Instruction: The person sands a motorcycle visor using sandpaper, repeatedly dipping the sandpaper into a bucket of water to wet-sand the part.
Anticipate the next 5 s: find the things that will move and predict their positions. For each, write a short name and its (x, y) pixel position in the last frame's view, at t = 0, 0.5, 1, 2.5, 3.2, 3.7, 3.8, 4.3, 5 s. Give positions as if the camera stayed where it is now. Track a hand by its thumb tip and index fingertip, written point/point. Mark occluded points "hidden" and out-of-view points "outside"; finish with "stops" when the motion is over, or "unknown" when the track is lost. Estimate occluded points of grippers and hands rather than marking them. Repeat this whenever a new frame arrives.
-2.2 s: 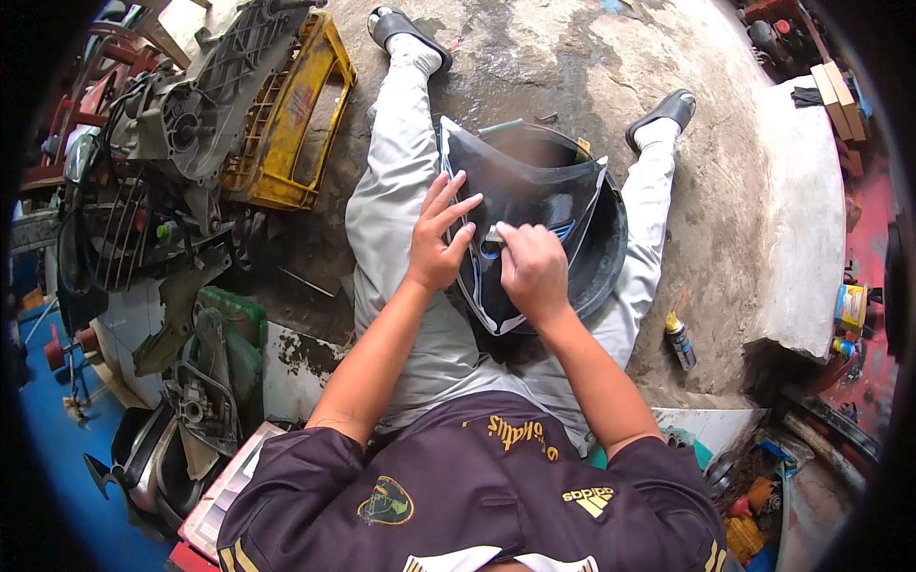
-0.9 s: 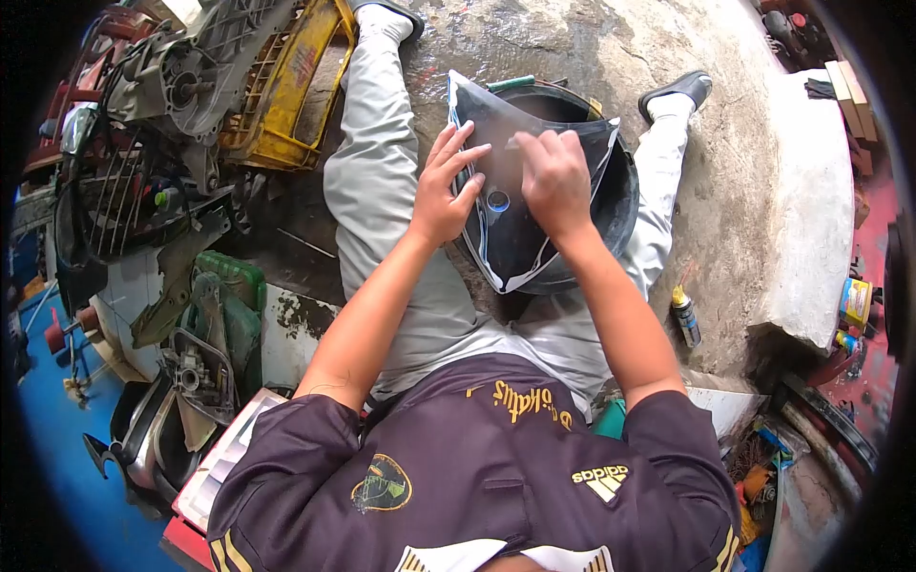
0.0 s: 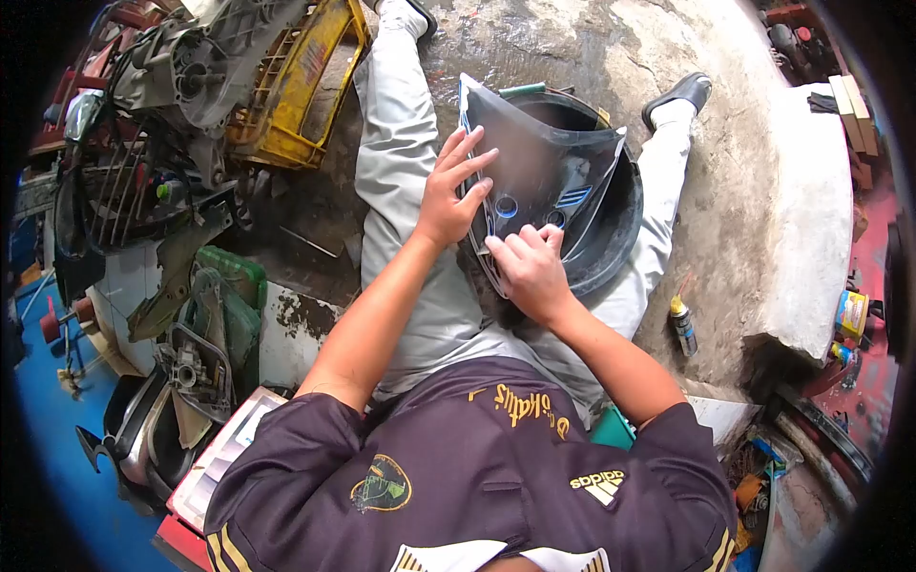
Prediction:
small piece of sandpaper: (491, 253) (510, 221) (500, 206) (492, 200) (500, 172) (521, 127) (508, 144) (508, 126) (506, 142)
left hand: (485, 185)/(497, 152) (486, 185)/(497, 154) (481, 179)/(498, 153) (479, 179)/(496, 153) (480, 180)/(494, 151) (483, 182)/(493, 147) (481, 181)/(482, 141) stops
right hand: (503, 260)/(491, 241) (521, 235)/(516, 216) (514, 216)/(507, 199) (510, 208)/(503, 194) (514, 181)/(509, 175) (535, 141)/(535, 143) (522, 153)/(522, 155) (517, 136)/(520, 134) (519, 155)/(516, 149)

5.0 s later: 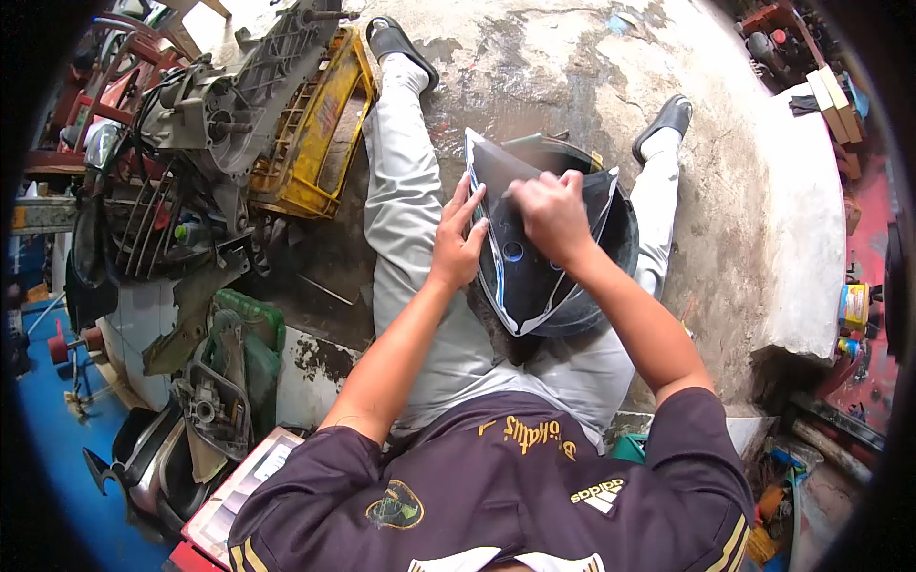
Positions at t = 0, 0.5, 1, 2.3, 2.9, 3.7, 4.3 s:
small piece of sandpaper: (510, 192) (491, 251) (492, 198) (486, 196) (490, 210) (522, 203) (584, 218)
right hand: (521, 203)/(519, 197) (506, 257)/(505, 254) (505, 207)/(507, 206) (505, 202)/(503, 198) (504, 220)/(502, 216) (532, 215)/(528, 211) (588, 227)/(584, 220)

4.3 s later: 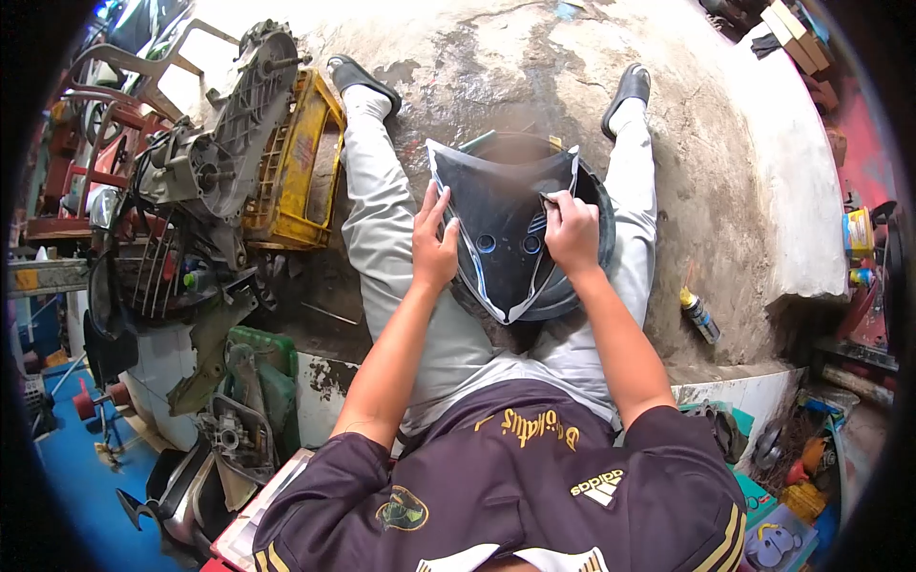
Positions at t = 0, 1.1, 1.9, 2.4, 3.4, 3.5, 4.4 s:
black motorcycle visor with white edges: (505, 217) (507, 217) (495, 209) stops
small piece of sandpaper: (547, 199) (543, 236) (511, 194) (493, 244) (462, 142) (473, 156) (500, 172)
left hand: (455, 224)/(446, 189) (484, 227)/(448, 195) (483, 228)/(457, 197) (468, 225)/(459, 197) (476, 226)/(461, 195) stops
right hand: (552, 206)/(547, 200) (551, 245)/(549, 233) (518, 202)/(515, 188) (507, 250)/(497, 243) (466, 144)/(469, 141) (477, 157)/(477, 152) (508, 176)/(498, 161)

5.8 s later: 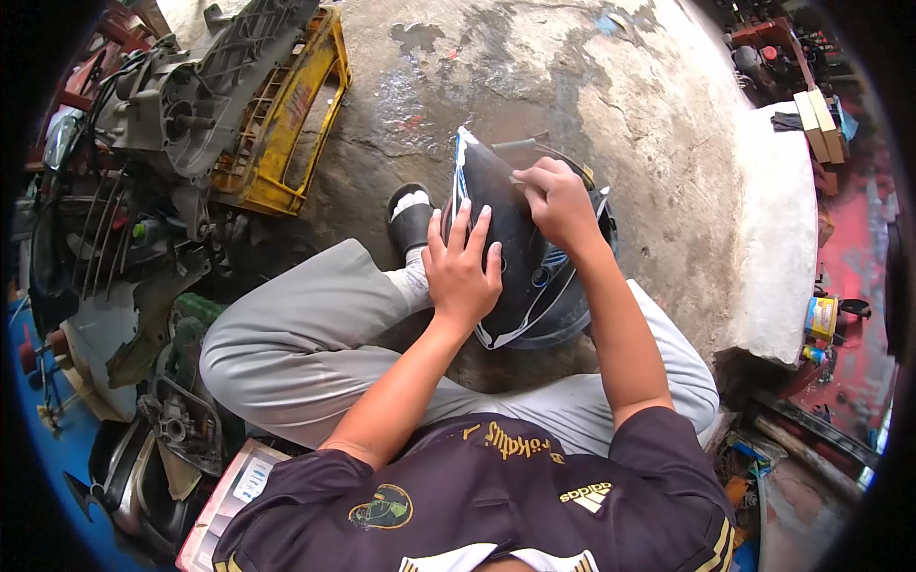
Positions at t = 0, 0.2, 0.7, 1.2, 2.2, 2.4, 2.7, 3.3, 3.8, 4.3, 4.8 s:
black motorcycle visor with white edges: (515, 235) (516, 235) (516, 234) (516, 235) (517, 234) (516, 236) (525, 272) (523, 250) stops
small piece of sandpaper: (517, 180) (497, 166) (501, 170) (455, 133) (480, 154) (457, 134) (468, 177) (482, 201) (495, 223) hidden hidden
left hand: (494, 248)/(487, 213) (494, 248)/(488, 212) (494, 248)/(486, 211) (494, 248)/(486, 211) (495, 248)/(486, 212) (493, 248)/(483, 211) (472, 236)/(453, 206) (471, 232)/(452, 206) (469, 228)/(453, 204) stops
right hand: (525, 186)/(518, 179) (506, 169)/(501, 165) (504, 173)/(501, 169) (464, 132)/(460, 131) (489, 157)/(484, 156) (461, 134)/(459, 134) (478, 193)/(474, 184) (495, 160)/(489, 150) (500, 240)/(494, 223) (488, 178)/(486, 173) (487, 179)/(487, 176)

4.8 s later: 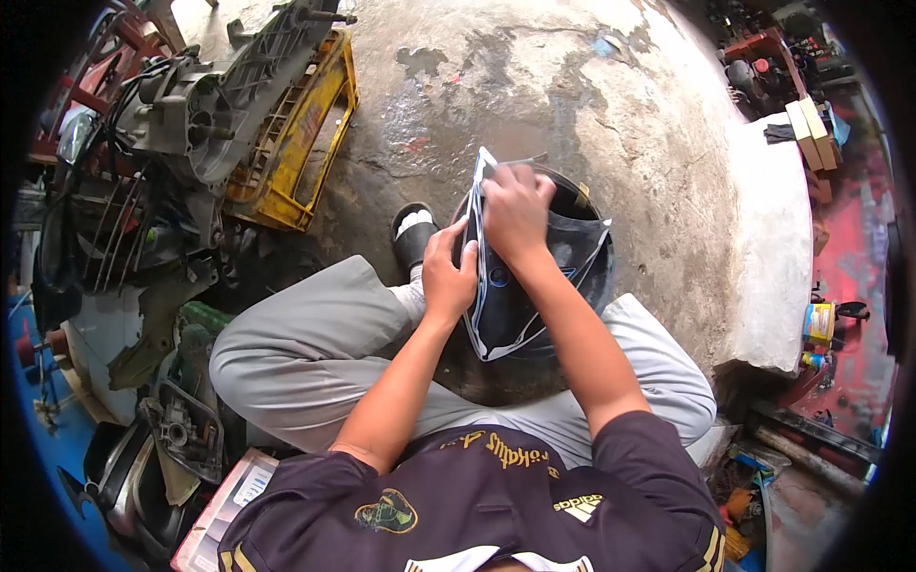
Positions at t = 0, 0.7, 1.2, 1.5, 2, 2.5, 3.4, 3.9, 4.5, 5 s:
small piece of sandpaper: hidden hidden (488, 239) (496, 198) (498, 195) (536, 242) (501, 232) (494, 299) (500, 310) (558, 293)
right hand: (489, 197)/(489, 195) (481, 203)/(482, 198) (496, 251)/(495, 233) (509, 211)/(506, 193) (508, 213)/(501, 194) (546, 258)/(541, 236) (510, 244)/(504, 229) (503, 312)/(496, 294) (512, 340)/(511, 324) (570, 317)/(570, 304)

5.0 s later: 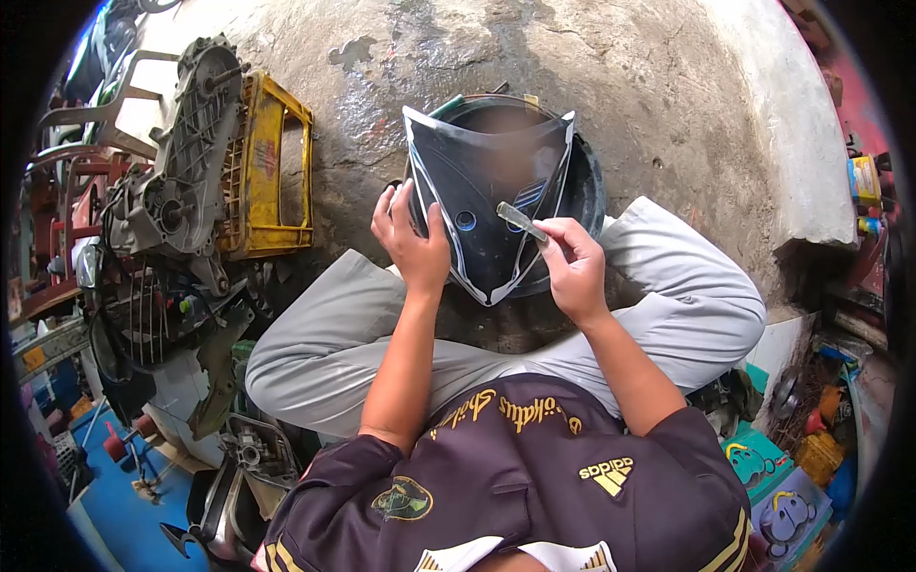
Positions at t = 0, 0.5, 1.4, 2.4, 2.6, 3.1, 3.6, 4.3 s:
small piece of sandpaper: (520, 220) (539, 235) (542, 239) (532, 248) (517, 242) (500, 238) (579, 150) (503, 194)
left hand: (430, 207)/(405, 183) (527, 244)/(532, 213) (528, 234)/(523, 235) (512, 249)/(512, 244) (501, 245)/(505, 244) (481, 242)/(487, 242) (476, 237)/(452, 206) (465, 228)/(457, 202)
right hand: (542, 241)/(537, 228) (559, 246)/(550, 240) (557, 251)/(555, 224) (550, 240)/(550, 230) (532, 241)/(526, 227) (509, 237)/(505, 223) (576, 163)/(579, 158) (530, 208)/(520, 198)

